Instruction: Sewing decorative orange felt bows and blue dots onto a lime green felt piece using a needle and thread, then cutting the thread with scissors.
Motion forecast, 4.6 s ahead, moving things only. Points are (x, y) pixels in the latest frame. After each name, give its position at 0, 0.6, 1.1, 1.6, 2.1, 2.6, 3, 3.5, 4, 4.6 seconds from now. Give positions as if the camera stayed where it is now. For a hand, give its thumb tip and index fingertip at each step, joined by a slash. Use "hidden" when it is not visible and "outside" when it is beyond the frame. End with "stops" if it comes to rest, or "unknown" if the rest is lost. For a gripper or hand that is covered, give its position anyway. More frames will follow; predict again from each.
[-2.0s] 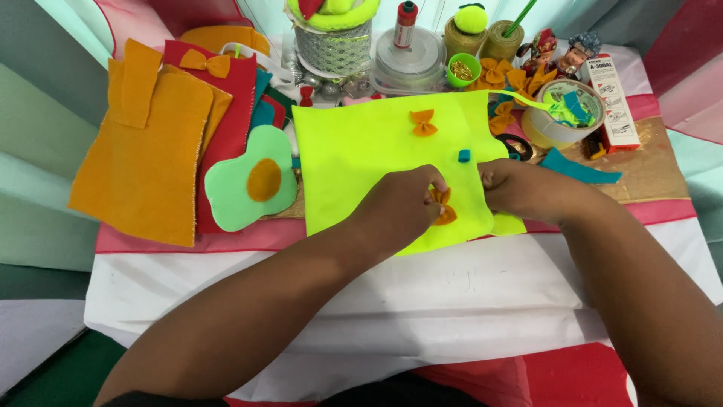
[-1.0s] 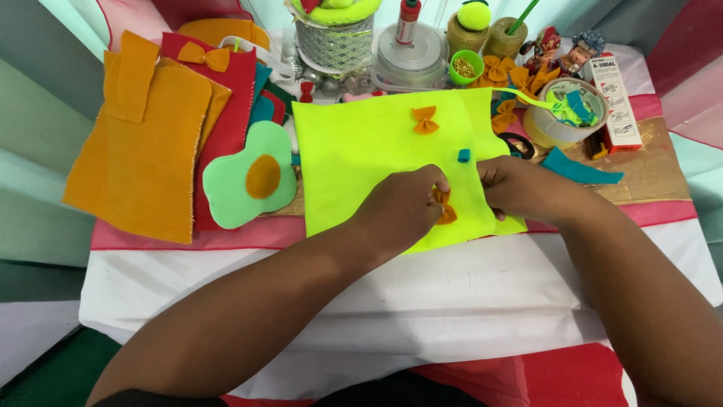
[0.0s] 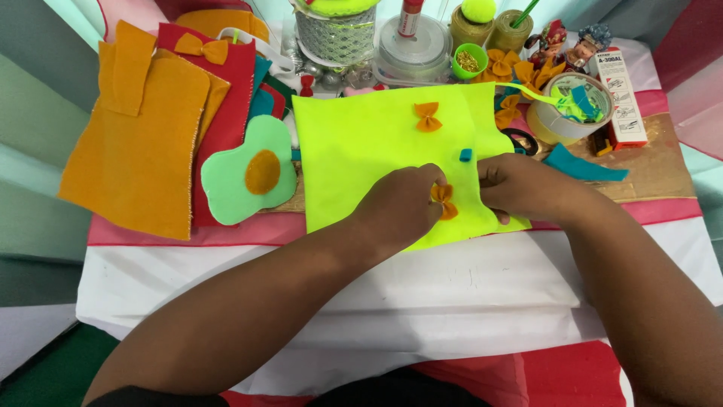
sewing needle with thread: hidden hidden hidden hidden hidden hidden hidden (463, 169) (476, 178) hidden
left hand: (433, 203)/(438, 183) (432, 203)/(437, 184) (431, 188)/(462, 158) (433, 190)/(446, 170) (434, 186)/(440, 175) (427, 177)/(436, 165) (426, 172)/(438, 162) (427, 176)/(439, 164) (427, 173)/(437, 165) (438, 170)/(444, 172)
right hand: (498, 192)/(470, 187) (468, 191)/(460, 178) (460, 197)/(461, 184) (464, 188)/(462, 185) (460, 170)/(451, 176) (463, 173)/(453, 169) (459, 182)/(445, 185) (456, 176)/(453, 184) (475, 178)/(471, 176) (477, 179)/(468, 195)

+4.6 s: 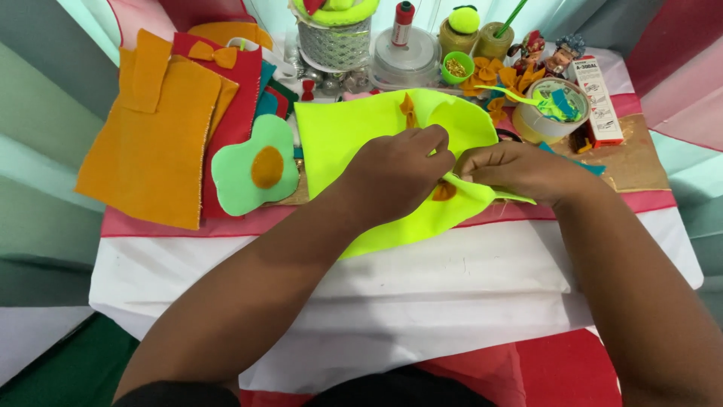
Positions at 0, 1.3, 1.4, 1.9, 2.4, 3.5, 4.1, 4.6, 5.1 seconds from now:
sewing needle with thread: hidden (601, 74) (612, 70) hidden hidden (552, 64) hidden hidden hidden
orange felt bow: (443, 190) (446, 205) stops
left hand: (431, 163)/(436, 164) (433, 187)/(434, 189) (434, 190)/(436, 189) (432, 195)/(436, 192) (432, 193)/(435, 193) (425, 185)/(475, 146) (441, 197)/(444, 176) (446, 215)/(447, 200) (441, 211)/(442, 196)
right hand: (467, 173)/(459, 188) (617, 71)/(622, 71) (626, 62)/(632, 65) (497, 216)/(488, 214) (497, 229)/(491, 228) (551, 58)/(526, 68) (698, 51)/(686, 30) (693, 36)/(670, 39) (628, 80)/(615, 40)

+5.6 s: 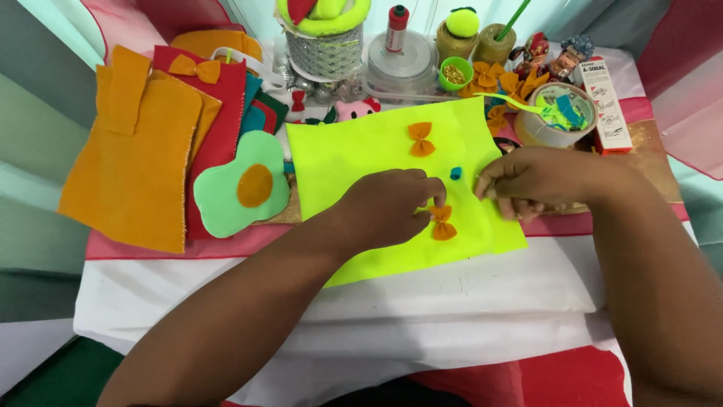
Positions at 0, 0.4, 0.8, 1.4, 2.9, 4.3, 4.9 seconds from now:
left hand: (425, 212)/(435, 207) (423, 209)/(428, 200) (431, 222)/(488, 176) (430, 209)/(454, 185) (436, 216)/(440, 198) (437, 223)/(435, 218) (431, 219)/(438, 214)
right hand: (499, 193)/(481, 207) (490, 206)/(484, 207) (491, 203)/(465, 208) (483, 203)/(479, 218) (473, 209)/(471, 224) (480, 218)/(474, 233) (477, 219)/(473, 227)

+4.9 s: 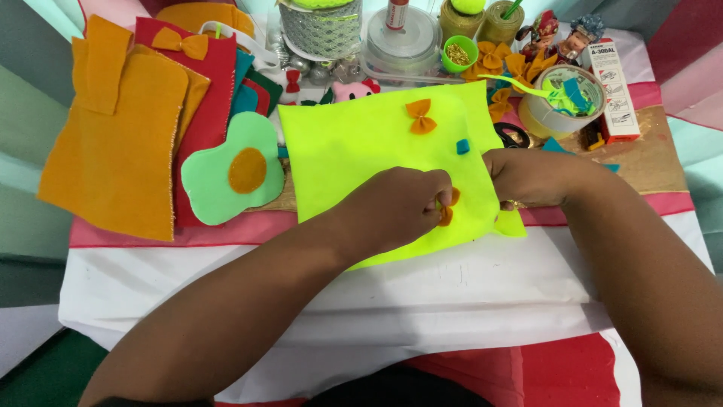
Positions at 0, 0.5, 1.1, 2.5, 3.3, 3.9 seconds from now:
orange felt bow: (447, 207) (443, 207) (440, 208) (434, 213) (429, 209) (426, 213)
left hand: (433, 208)/(440, 203) (427, 210)/(439, 202) (425, 214)/(443, 198) (412, 191)/(432, 170) (423, 174)/(437, 166) (426, 173)/(433, 168)
right hand: (480, 208)/(475, 216) (486, 212)/(472, 215) (504, 202)/(479, 215) (473, 210)/(449, 210) (461, 189)/(446, 200) (460, 203)/(438, 223)

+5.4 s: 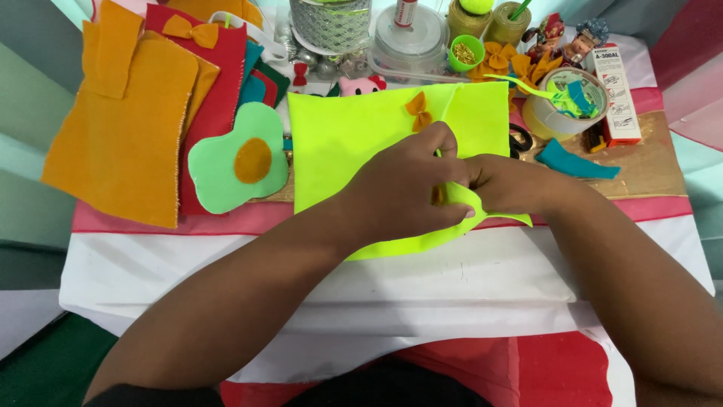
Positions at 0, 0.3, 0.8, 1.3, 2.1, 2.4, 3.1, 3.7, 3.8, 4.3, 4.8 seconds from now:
sewing needle with thread: hidden hidden hidden hidden (448, 208) (470, 202) (499, 147) (486, 160) (484, 163) (477, 164) (474, 177)
left hand: (460, 204)/(459, 191) (462, 206)/(456, 194) (447, 205)/(449, 191) (427, 226)/(428, 216) (404, 217)/(412, 212) (404, 216)/(406, 217) (434, 216)/(440, 210) (463, 186)/(460, 178) (466, 185)/(463, 178) (459, 182)/(454, 186) (456, 188)/(447, 197)
right hand: (444, 206)/(440, 217) (456, 198)/(435, 215) (458, 198)/(424, 214) (438, 206)/(424, 213) (450, 212)/(443, 217) (482, 200)/(481, 208) (510, 138)/(505, 138) (495, 143)/(491, 142) (496, 145)/(492, 143) (498, 147)/(493, 143) (493, 136)/(490, 130)

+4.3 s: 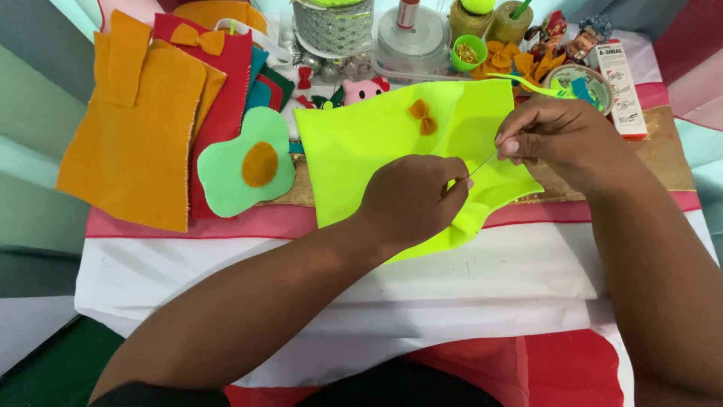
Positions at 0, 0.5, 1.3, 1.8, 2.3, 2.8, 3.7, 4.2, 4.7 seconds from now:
sewing needle with thread: (482, 165) (480, 178) (477, 174) (601, 57) (577, 78) (580, 84) (671, 113) (677, 103) (658, 65)
left hand: (465, 184)/(460, 188) (462, 189)/(453, 198) (465, 186)/(461, 189) (451, 202)/(468, 188) (457, 199)/(481, 191) (444, 194)/(450, 195) (443, 243)/(471, 174) (447, 246)/(469, 172) (456, 204)/(455, 190)
right hand: (503, 148)/(497, 144) (497, 137)/(494, 131) (492, 166)/(486, 161) (610, 53)/(615, 60) (577, 74)/(574, 86) (585, 82)/(582, 90) (670, 105)/(675, 112) (677, 97)/(674, 104) (669, 63)/(664, 66)

